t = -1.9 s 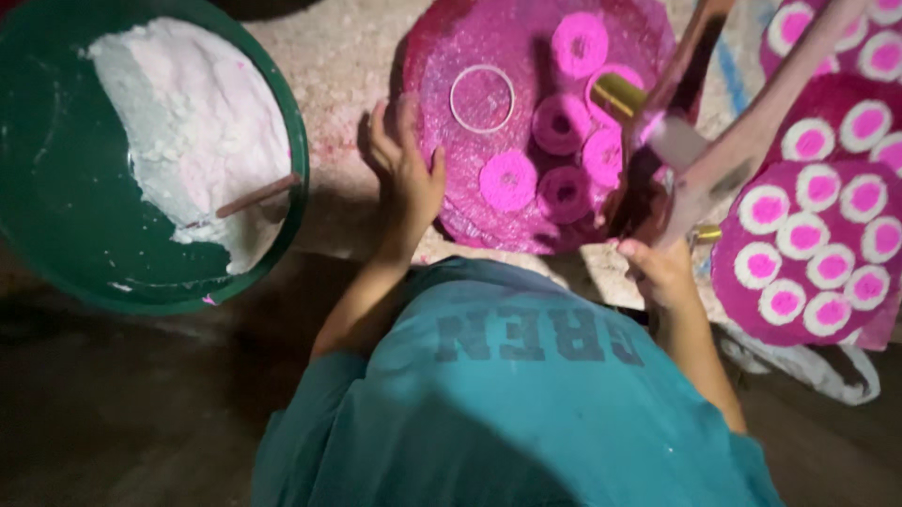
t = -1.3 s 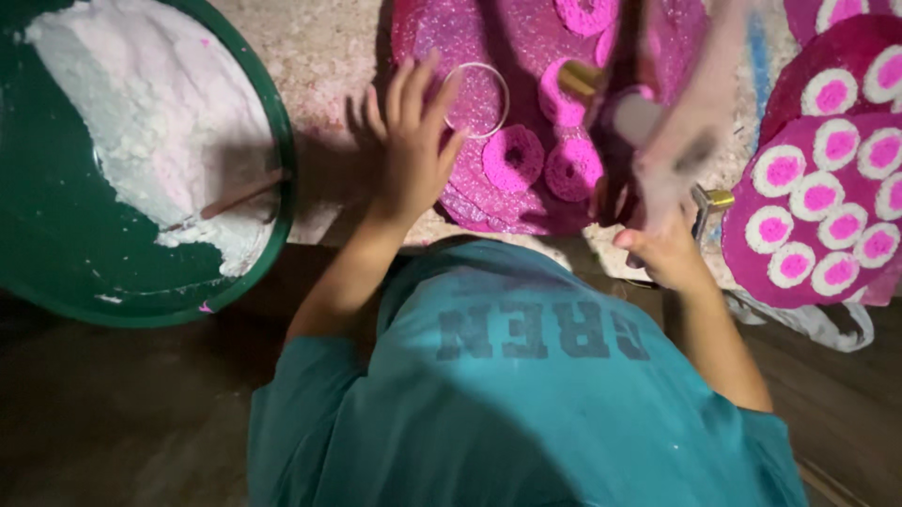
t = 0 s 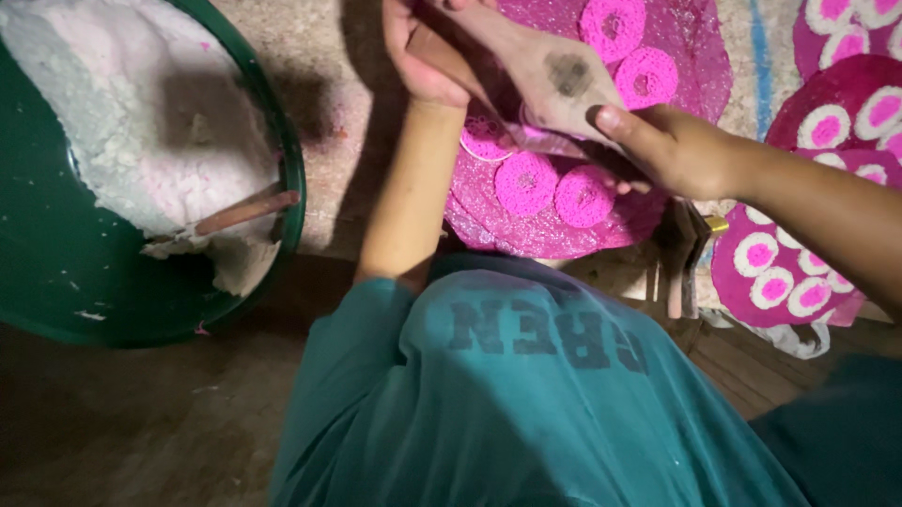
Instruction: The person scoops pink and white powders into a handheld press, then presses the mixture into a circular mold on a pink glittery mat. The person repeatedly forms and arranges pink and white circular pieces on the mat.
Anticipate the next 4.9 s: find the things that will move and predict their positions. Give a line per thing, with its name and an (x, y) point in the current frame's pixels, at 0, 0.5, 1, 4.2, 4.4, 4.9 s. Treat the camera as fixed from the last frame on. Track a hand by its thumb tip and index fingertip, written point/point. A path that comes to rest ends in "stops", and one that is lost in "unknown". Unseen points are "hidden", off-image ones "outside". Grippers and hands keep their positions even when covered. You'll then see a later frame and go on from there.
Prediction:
wooden hand press with brass nozzle: (528, 82) (508, 71) (615, 35) (705, 9) (788, 35) (833, 172)
white ring mold: (486, 138) (486, 138) (486, 138) (486, 138) (576, 72) (575, 2)
right hand: (603, 111)/(605, 173) (568, 112)/(571, 153) (663, 68)/(641, 75) (760, 2)/(738, 47) (849, 47)/(756, 85) (840, 254)/(767, 219)

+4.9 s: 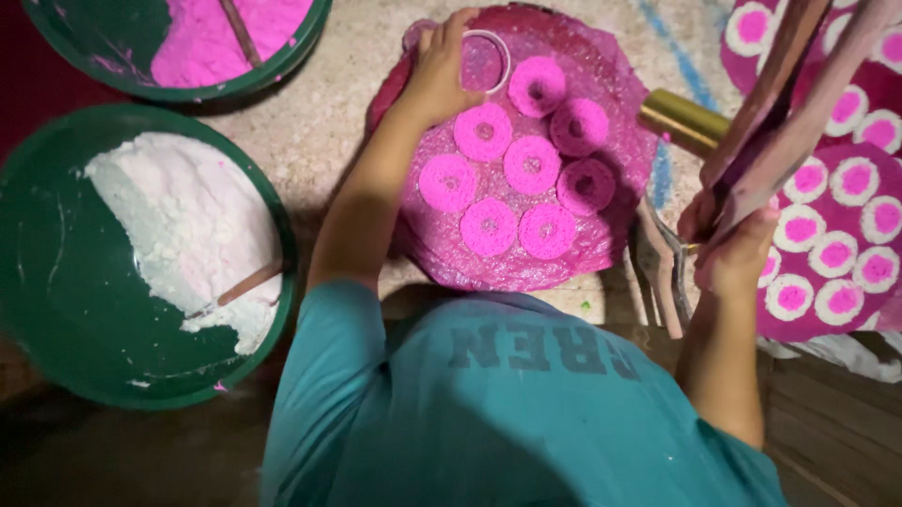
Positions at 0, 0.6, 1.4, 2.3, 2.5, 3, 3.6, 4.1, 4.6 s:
wooden hand press with brass nozzle: (754, 148) (500, 321) (166, 320) (35, 36) (34, 30) (25, 57) (141, 103) (87, 92) (186, 124)
white ring mold: (479, 62) (462, 71) stops
wooden spatula with pink dough: (240, 31) (240, 31) (240, 31) (241, 40) (216, 68) (195, 20) (365, 12) (413, 52) (307, 87)
left hand: (491, 100)/(476, 7) (515, 336)/(521, 308) (238, 375)/(260, 367) (75, 33)/(57, 23) (79, 28)/(86, 31) (85, 43)/(25, 12) (172, 119)/(139, 71) (151, 112)/(128, 79) (216, 133)/(203, 101)
right hand: (780, 220)/(716, 204) (559, 353)/(594, 279) (283, 152)/(261, 162) (254, 59)/(239, 39) (223, 99)/(213, 81) (215, 30)/(178, 26) (257, 102)/(245, 78) (263, 101)/(253, 75) (177, 163)/(170, 140)

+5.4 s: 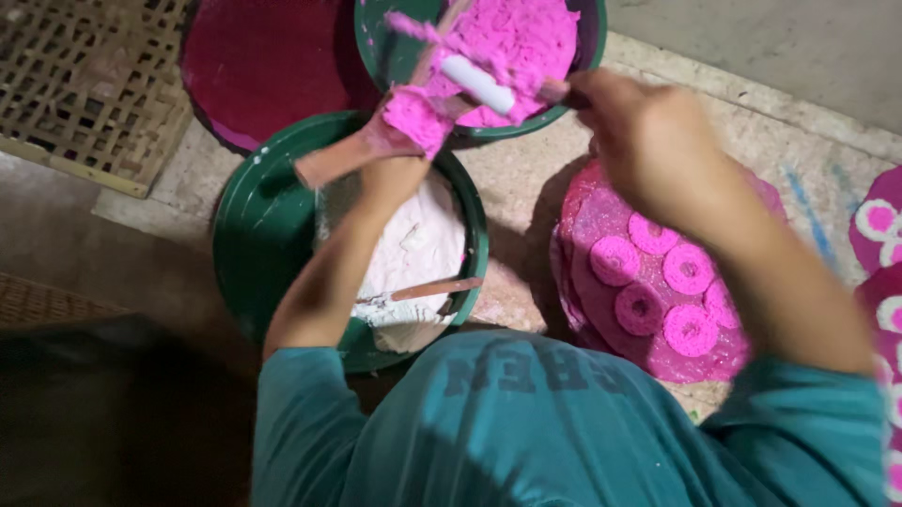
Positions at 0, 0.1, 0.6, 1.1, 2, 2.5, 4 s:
wooden hand press with brass nozzle: (411, 120) (431, 118) (433, 98) (364, 77) (575, 276) (769, 287) (749, 273)
white ring mold: (666, 175) (666, 175) (666, 175) (666, 175) (666, 175) (666, 175) (606, 251)
wooden spatula with pink dough: (543, 89) (498, 95) (520, 149) (527, 107) (516, 69) (516, 69) hidden
pink glittery mat with pink rounds: (669, 268) (669, 268) (669, 268) (669, 268) (669, 268) (645, 213) (657, 238)
left hand: (445, 127)/(432, 105) (460, 123)/(442, 92) (454, 91)/(442, 39) (398, 92)/(399, 103) (585, 335)/(604, 297) (604, 116)/(593, 108) (607, 296)/(582, 224)
right hand: (588, 119)/(571, 88) (551, 162)/(514, 103) (522, 159)/(518, 125) (525, 74)/(533, 44) (613, 308)/(643, 251) (695, 349)/(707, 319) (715, 341)/(712, 299)

